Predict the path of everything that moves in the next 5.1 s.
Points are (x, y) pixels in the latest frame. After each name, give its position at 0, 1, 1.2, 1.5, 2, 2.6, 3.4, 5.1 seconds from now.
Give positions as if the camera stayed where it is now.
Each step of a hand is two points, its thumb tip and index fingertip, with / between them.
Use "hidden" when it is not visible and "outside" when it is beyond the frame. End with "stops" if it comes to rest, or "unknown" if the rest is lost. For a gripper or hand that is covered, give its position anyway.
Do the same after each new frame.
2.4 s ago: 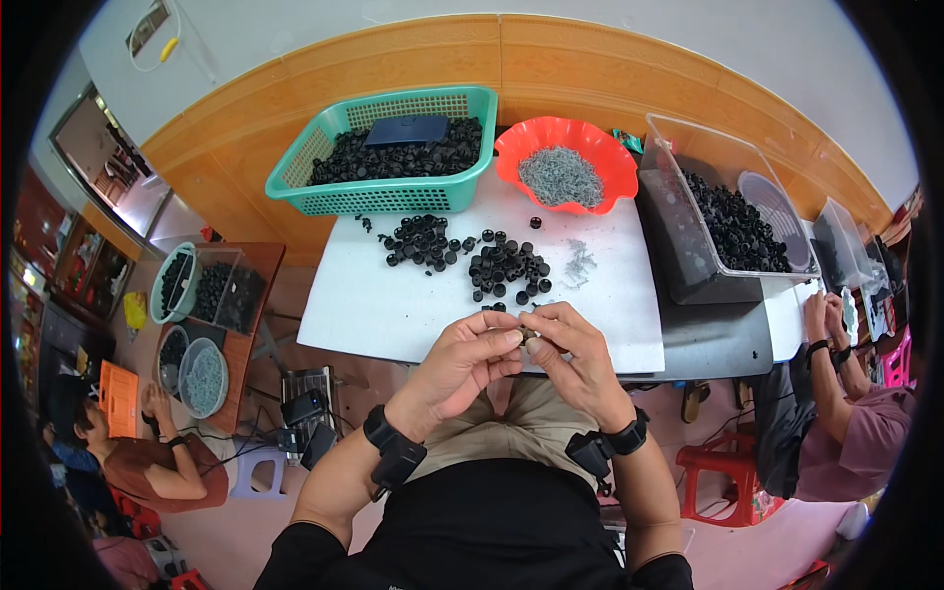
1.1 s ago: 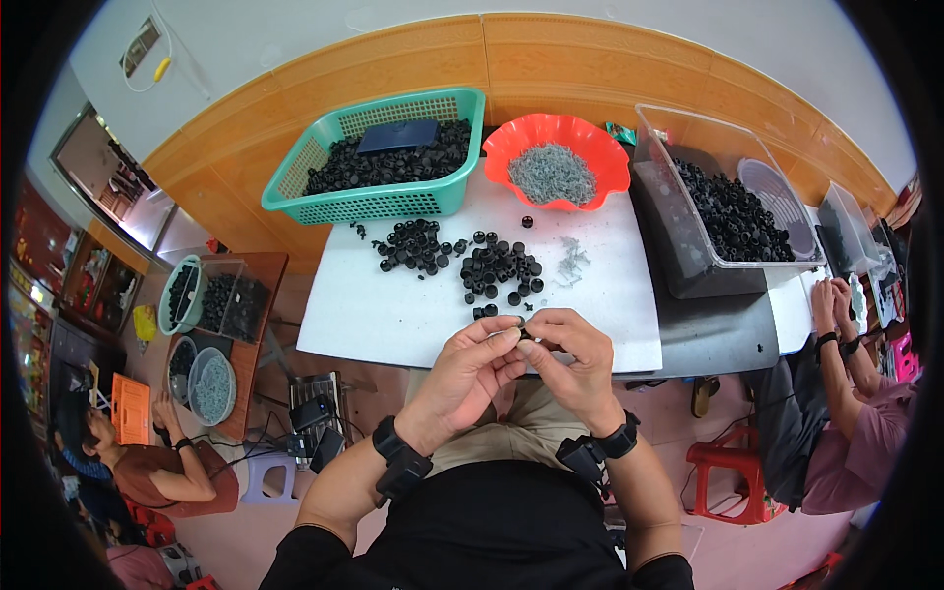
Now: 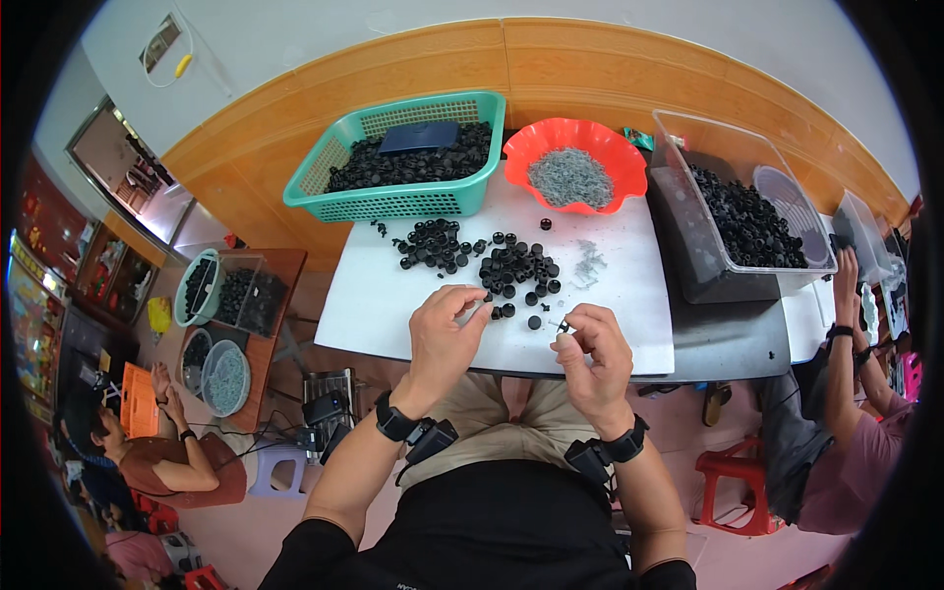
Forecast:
small black plastic insert with spring: (565, 326) (569, 326) (569, 326) (570, 325) (570, 326) (566, 328) (556, 334) (531, 339)
round black plastic cap: (507, 310) (506, 306) (500, 302) (498, 303) (501, 306) (511, 318) (525, 332) (522, 335)
left hand: (490, 308)/(483, 294) (505, 314)/(505, 295) (503, 314)/(502, 293) (495, 313)/(496, 294) (495, 319)/(499, 299) (515, 332)/(511, 308) (522, 344)/(525, 322) (504, 340)/(518, 321)
right hand: (558, 337)/(566, 318) (563, 337)/(570, 318) (564, 337)/(570, 319) (566, 336)/(571, 319) (565, 337)/(570, 319) (562, 337)/(566, 322) (554, 344)/(552, 328) (530, 351)/(537, 331)

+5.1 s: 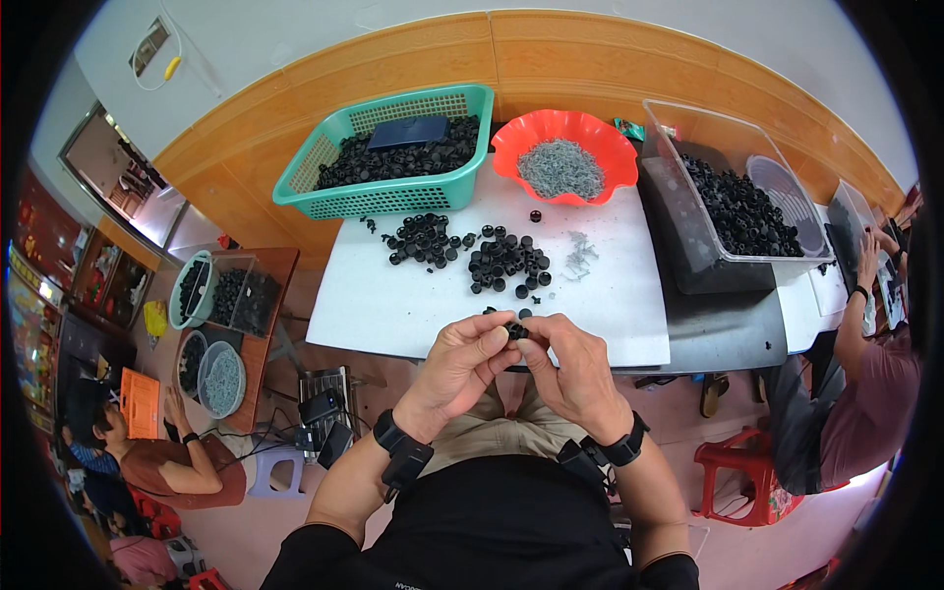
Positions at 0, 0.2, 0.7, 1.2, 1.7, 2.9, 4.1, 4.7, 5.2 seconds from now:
small black plastic insert with spring: (522, 332) (525, 334) (530, 337) (533, 339) (532, 338) (541, 347) (532, 359) (523, 359) (522, 371)
round black plastic cap: (513, 329) (516, 332) (524, 336) (528, 338) (529, 336) (538, 345) (530, 359) (522, 359) (521, 371)
left hand: (496, 334)/(509, 314) (499, 335)/(511, 316) (507, 339)/(520, 322) (513, 339)/(525, 322) (516, 338)/(525, 323) (527, 349)/(538, 333) (516, 359)/(519, 357) (508, 360)/(512, 362) (507, 367)/(509, 370)
right hand: (522, 345)/(528, 324) (524, 344)/(529, 324) (533, 345)/(535, 326) (539, 349)/(540, 329) (540, 350)/(540, 330) (546, 353)/(549, 338) (532, 370)/(528, 342) (522, 372)/(522, 344) (515, 381)/(517, 363)

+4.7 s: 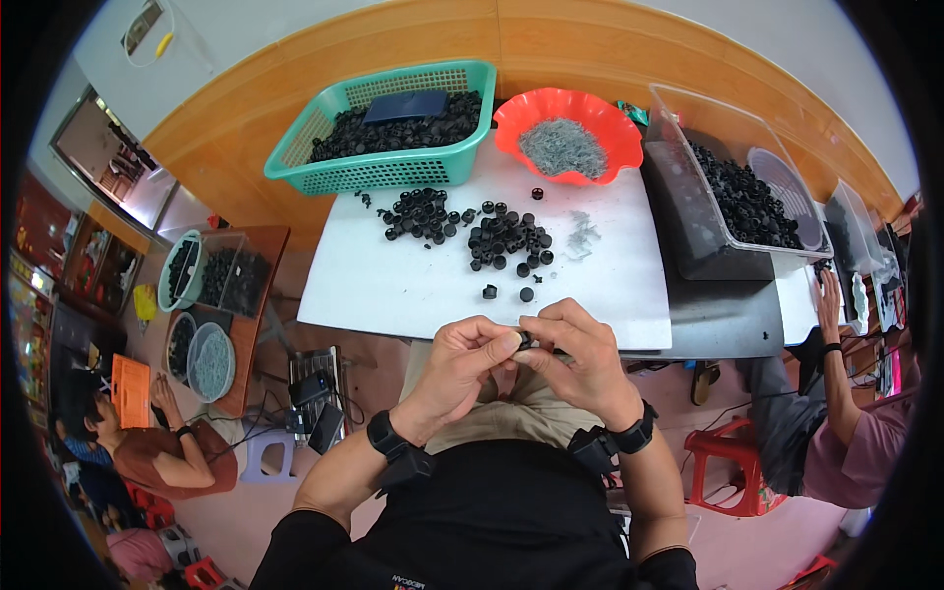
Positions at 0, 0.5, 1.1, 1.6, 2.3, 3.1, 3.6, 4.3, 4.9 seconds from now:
small black plastic insert with spring: (525, 339) (524, 352) (520, 353) (519, 353) (469, 261) hidden hidden hidden hidden
round black plastic cap: (524, 339) (522, 352) (519, 353) (518, 353) (469, 261) hidden hidden hidden hidden
left hand: (510, 340)/(513, 342) (509, 348)/(510, 351) (507, 346)/(507, 348) (506, 346)/(506, 343) (461, 260)/(458, 253) (482, 279)/(480, 264) (502, 313)/(502, 296) (489, 306)/(487, 287) (486, 273)/(484, 257)
right hand: (524, 353)/(525, 324) (516, 362)/(518, 343) (511, 365)/(515, 344) (515, 363)/(513, 345) (526, 358)/(529, 328) (570, 319)/(572, 300) (537, 311)/(538, 291) stops

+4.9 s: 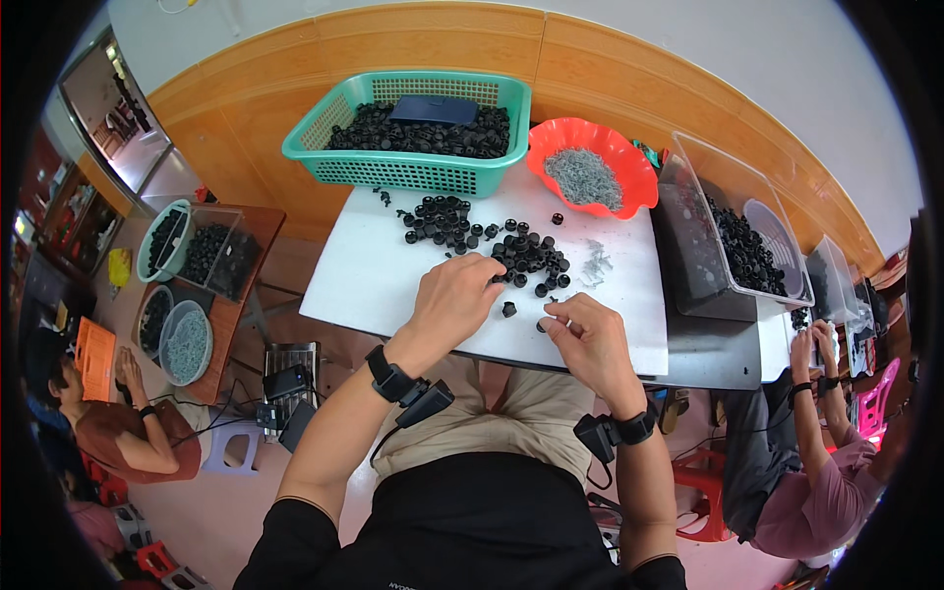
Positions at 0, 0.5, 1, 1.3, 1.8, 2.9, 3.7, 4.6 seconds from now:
small black plastic insert: (497, 279) (494, 298) hidden hidden hidden (527, 330) (527, 331) (532, 338)
tiny metal spring: hidden hidden hidden hidden hidden hidden (579, 314) (542, 344)
left hand: (499, 289)/(498, 273) (493, 304)/(496, 290) (510, 330)/(515, 317) (514, 333)/(519, 323) (519, 335)/(524, 325) (520, 339)/(527, 328) (522, 341)/(527, 329) (526, 349)/(529, 324)
right hand: (550, 324)/(550, 310) (599, 303)/(599, 292) (584, 288)/(584, 277) (584, 282)/(578, 271) (594, 285)/(584, 274) (614, 301)/(611, 298) (584, 323)/(584, 314) (550, 350)/(549, 341)

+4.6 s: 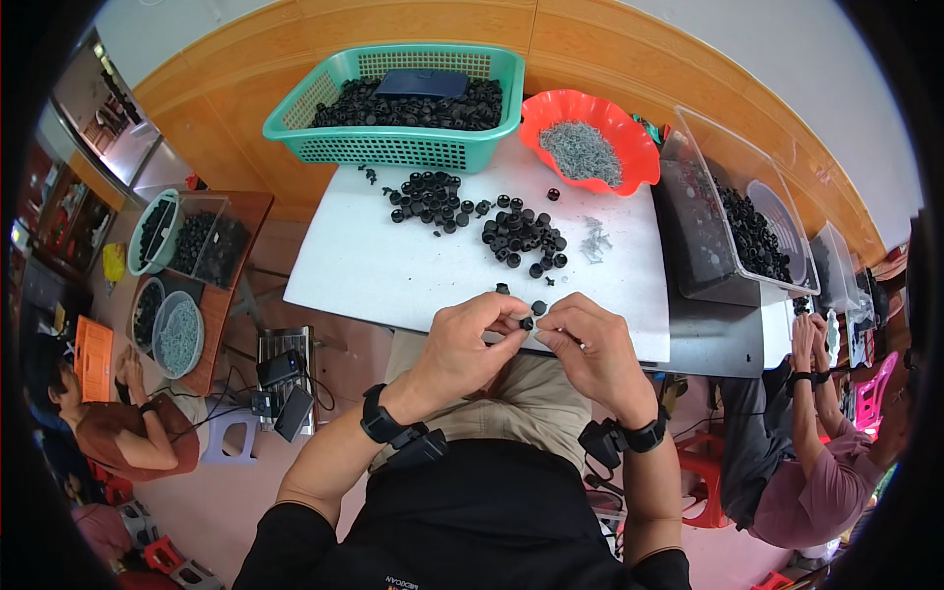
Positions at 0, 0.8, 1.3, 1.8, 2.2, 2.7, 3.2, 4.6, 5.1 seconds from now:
small black plastic insert: (527, 323) (533, 330) (539, 337) (540, 332) (537, 322) (537, 319) (544, 321) (574, 315) (576, 314)
tiny metal spring: (537, 329) (537, 330) (542, 339) (543, 333) (541, 327) (539, 322) (544, 323) (573, 316) (574, 315)
left hand: (521, 334)/(523, 308) (532, 339)/(529, 322) (533, 347)/(528, 332) (527, 330)/(531, 315) (519, 320)/(532, 305) (520, 317)/(531, 303) (526, 322)/(532, 307) (491, 303)/(496, 287) (498, 300)/(498, 280)
right hand: (546, 335)/(545, 326) (550, 344)/(540, 317) (541, 352)/(538, 318) (535, 346)/(534, 313) (534, 334)/(540, 314) (535, 329)/(542, 309) (539, 328)/(551, 310) (568, 327)/(581, 308) (568, 326)/(582, 309)

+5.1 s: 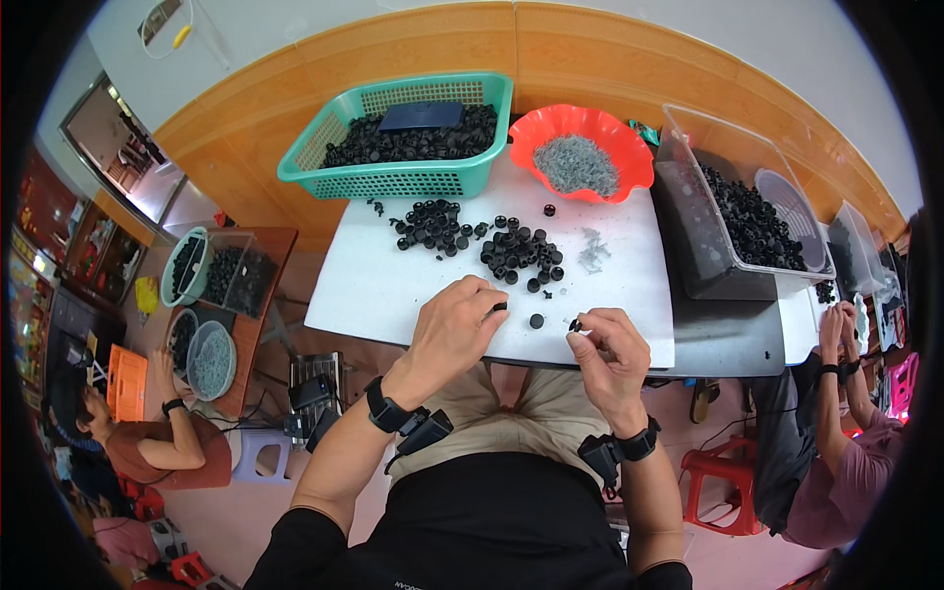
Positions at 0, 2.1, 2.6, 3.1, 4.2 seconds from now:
small black plastic insert: (575, 324) (578, 325) (578, 325) (575, 327) (530, 327)
tiny metal spring: (574, 326) (577, 327) (576, 326) (574, 328) (528, 329)
right hand: (570, 337)/(581, 319) (571, 337)/(582, 319) (570, 337)/(582, 320) (568, 337)/(579, 320) (528, 339)/(535, 318)

